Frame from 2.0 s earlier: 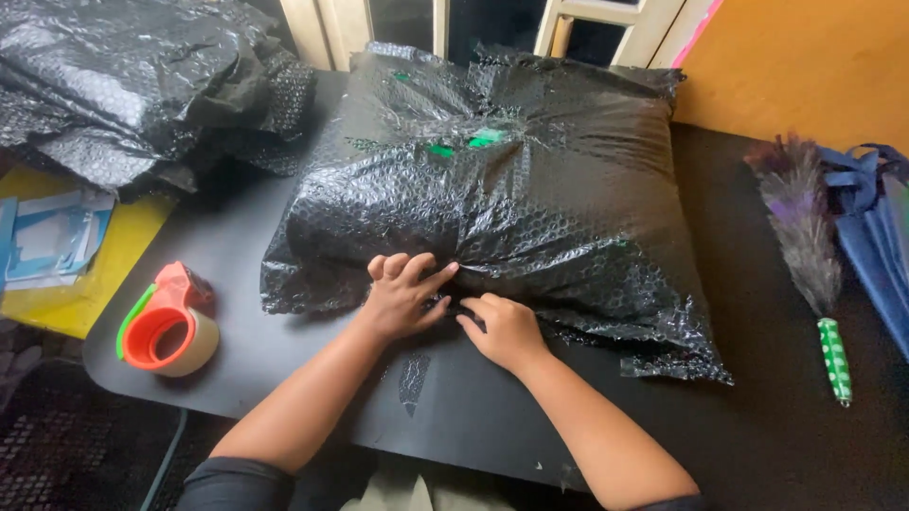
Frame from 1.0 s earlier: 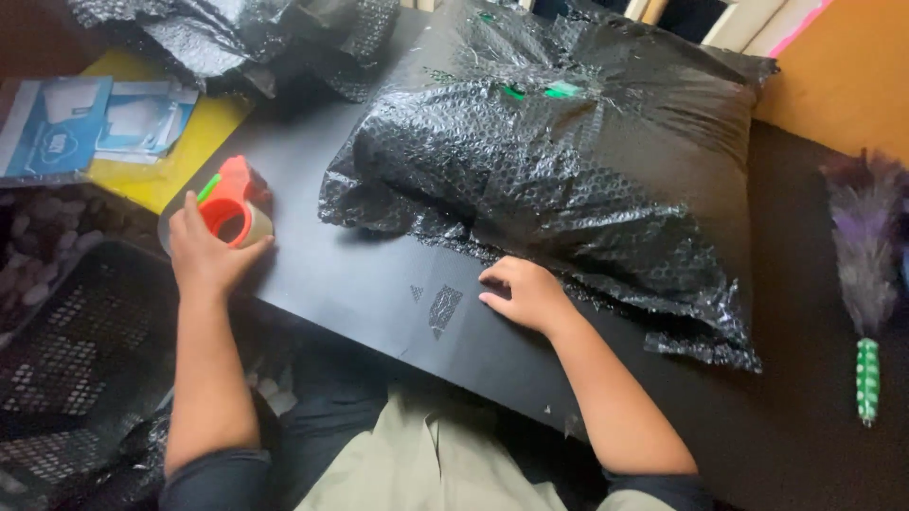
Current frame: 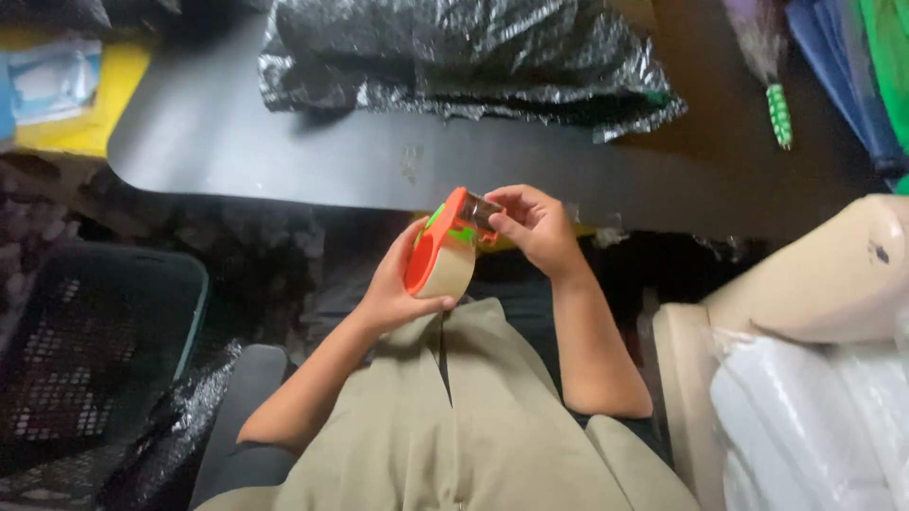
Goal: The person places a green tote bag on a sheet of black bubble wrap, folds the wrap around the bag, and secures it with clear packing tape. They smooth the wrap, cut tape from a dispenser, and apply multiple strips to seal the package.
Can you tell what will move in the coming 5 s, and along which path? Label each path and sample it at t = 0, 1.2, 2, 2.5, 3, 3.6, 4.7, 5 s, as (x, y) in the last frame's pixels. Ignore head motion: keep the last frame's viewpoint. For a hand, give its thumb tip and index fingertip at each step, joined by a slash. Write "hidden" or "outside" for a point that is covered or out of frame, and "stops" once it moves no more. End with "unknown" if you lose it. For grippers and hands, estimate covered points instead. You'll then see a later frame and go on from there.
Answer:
orange tape dispenser with clear tape roll: (447, 247) (443, 364) (455, 329) (469, 367) (462, 358) (460, 406) (436, 376) (436, 386)
strip of clear tape: hidden hidden hidden (553, 340) (556, 356) (521, 321) (639, 224) (641, 229)
left hand: (458, 310)/(429, 219) (470, 404)/(434, 386) (452, 387)/(439, 357) (452, 414)/(445, 402) (450, 394)/(436, 382) (464, 460)/(436, 433) (440, 422)/(393, 422) (438, 436)/(408, 422)
right hand: (486, 220)/(487, 197) (490, 351)/(500, 365) (514, 372)/(534, 398) (554, 306)/(582, 318) (568, 314)/(602, 337) (510, 291)/(531, 303) (647, 215)/(652, 218) (656, 212)/(701, 214)

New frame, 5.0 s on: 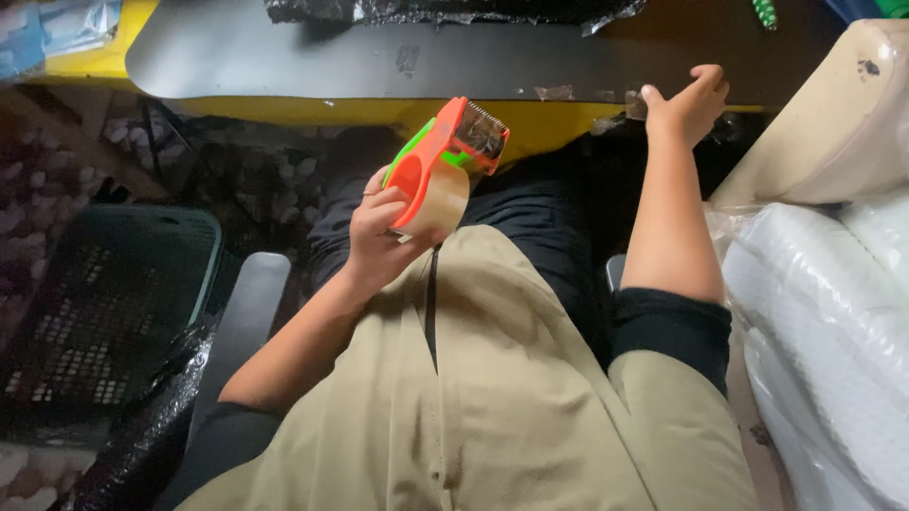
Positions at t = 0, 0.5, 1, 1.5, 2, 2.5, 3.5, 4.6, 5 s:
orange tape dispenser with clear tape roll: (440, 170) (445, 128) (465, 46) (497, 39) (496, 37) outside (507, 9) outside outside
strip of clear tape: hidden hidden hidden hidden hidden outside (546, 37) (588, 32) (606, 30)
left hand: (445, 232)/(416, 229) (450, 178)/(436, 177) (474, 106)/(460, 96) (493, 75)/(472, 70) (490, 66)/(470, 67) (502, 1)/(480, 28) (487, 5)/(473, 35) (485, 25)/(475, 40) (489, 18)/(474, 38)
right hand: (649, 84)/(692, 74) (525, 81)/(536, 59) (502, 22)/(512, 8) (535, 3)/(548, 8) outside outside (554, 43)/(566, 46) outside (537, 2)/(543, 0)

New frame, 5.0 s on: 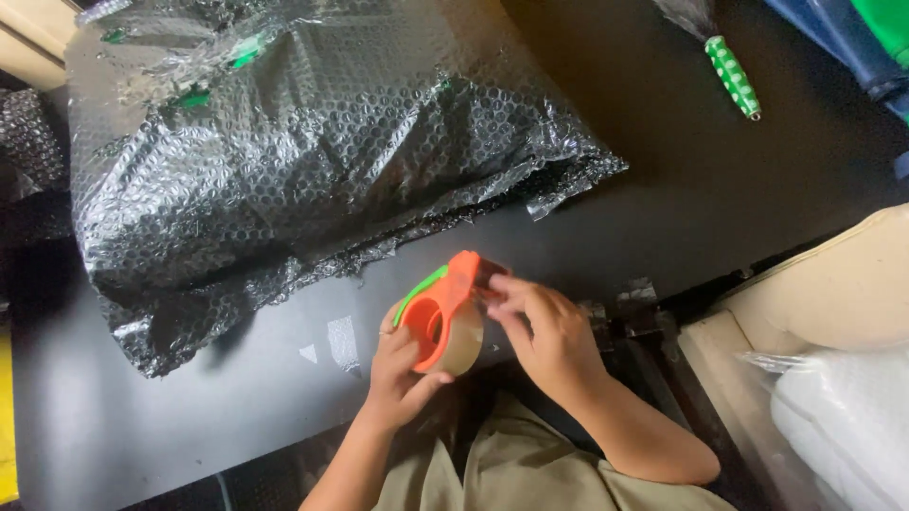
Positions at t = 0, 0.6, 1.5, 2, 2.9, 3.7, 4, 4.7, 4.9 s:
orange tape dispenser with clear tape roll: (446, 312) (462, 325) (466, 318) (434, 319) (437, 330) (441, 330) (446, 327) stops
strip of clear tape: hidden (505, 355) (513, 274) (544, 352) hidden hidden hidden (542, 343) (542, 343)
strip of clear tape: hidden hidden hidden hidden hidden (469, 342) (486, 363) (522, 281) (499, 252)
left hand: (446, 372)/(430, 363) (460, 396)/(420, 367) (455, 383)/(440, 365) (416, 379)/(418, 364) (433, 388)/(429, 367) (453, 403)/(425, 373) (454, 397)/(426, 372) (442, 388)/(435, 358) (439, 384)/(427, 368)
right hand: (494, 314)/(502, 316) (519, 349)/(559, 358) (498, 255)/(514, 254) (536, 344)/(545, 327) (480, 300)/(485, 290) (479, 340)/(506, 349) (510, 344)/(540, 361) (533, 247)/(562, 250) (500, 234)/(520, 233)

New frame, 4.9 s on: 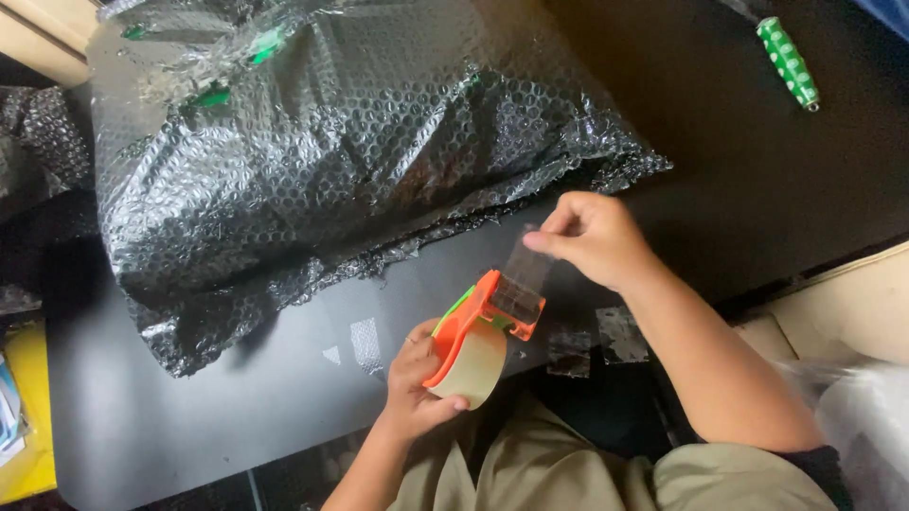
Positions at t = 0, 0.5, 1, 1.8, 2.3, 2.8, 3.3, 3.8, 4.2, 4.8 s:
orange tape dispenser with clear tape roll: (476, 338) (483, 349) (428, 339) (441, 341) (442, 343) (456, 339) (457, 338) (447, 355) (324, 331) (390, 325)
strip of clear tape: (527, 263) (517, 271) (518, 388) (507, 382) stops
strip of clear tape: hidden hidden hidden hidden (471, 358) (508, 343) (505, 270) (491, 282) (468, 393) (466, 384)
left hand: (464, 401)/(451, 380) (467, 417)/(446, 397) (412, 412)/(425, 386) (456, 393)/(443, 375) (468, 397)/(441, 381) (470, 411)/(444, 376) (458, 406)/(448, 376) (445, 422)/(420, 386) (324, 394)/(315, 347) (400, 377)/(397, 365)
right hand: (527, 241)/(549, 241) (517, 261)/(540, 267) (510, 370)/(522, 355) (480, 300)/(484, 301) (480, 357)/(504, 357) (525, 314)/(547, 333) (498, 235)/(518, 230) (486, 266)/(504, 259) (468, 393)/(469, 377) (448, 337)/(451, 286)

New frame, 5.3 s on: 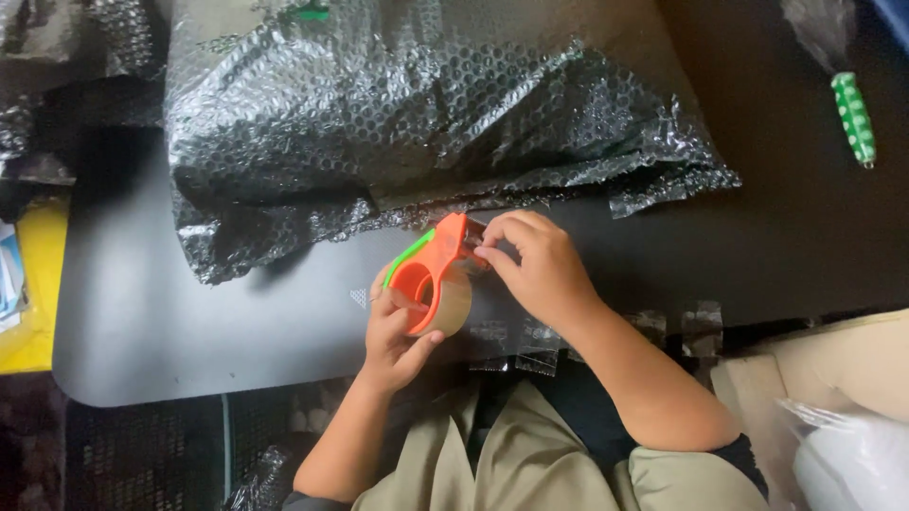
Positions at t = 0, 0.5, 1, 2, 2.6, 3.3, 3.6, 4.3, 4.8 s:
black bubble-wrapped package: (426, 106) (426, 106) (426, 106) (426, 106) (426, 106) (426, 106) (426, 106) (415, 55) (424, 68)
orange tape dispenser with clear tape roll: (433, 277) (446, 277) (451, 280) (448, 297) (79, 302) (121, 313) stops
strip of clear tape: hidden (484, 299) (515, 324) (496, 246) (442, 356) stops
left hand: (444, 333)/(430, 321) (456, 340)/(432, 320) (453, 353)/(418, 330) (411, 355)/(417, 337) (111, 349)/(119, 353) (378, 244)/(371, 215) (409, 201)/(407, 186) (405, 192)/(407, 183) (435, 210)/(442, 166)
right hand: (484, 250)/(488, 251) (501, 299)/(517, 300) (538, 306)/(575, 323) (498, 240)/(508, 234) (437, 355)/(449, 342) (428, 200)/(422, 169) (454, 228)/(452, 190) (458, 154)/(471, 135) (574, 191)/(578, 169)

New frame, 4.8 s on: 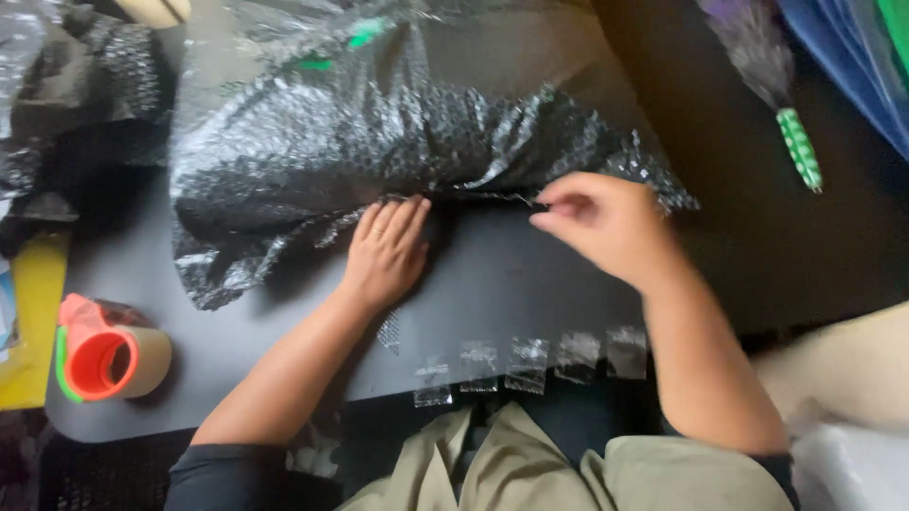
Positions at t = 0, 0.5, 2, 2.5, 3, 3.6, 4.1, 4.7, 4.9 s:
black bubble-wrapped package: (412, 116) (417, 136) (416, 120) (423, 113) (420, 113) (551, 113) (555, 120) stops
left hand: (424, 243)/(429, 202) (424, 249)/(431, 213) (420, 248)/(421, 203) (322, 213)/(317, 198) (214, 207)/(214, 208) (327, 317)/(329, 292) (393, 326)/(405, 306) (398, 293)/(411, 280) (388, 300)/(405, 285)
right hand: (550, 222)/(553, 202) (707, 361)/(704, 361) (425, 201)/(424, 193) (457, 197)/(448, 172) (626, 157)/(647, 146) (727, 155)/(757, 130) (451, 292)/(425, 276) (432, 301)/(435, 309) (446, 289)/(448, 293)

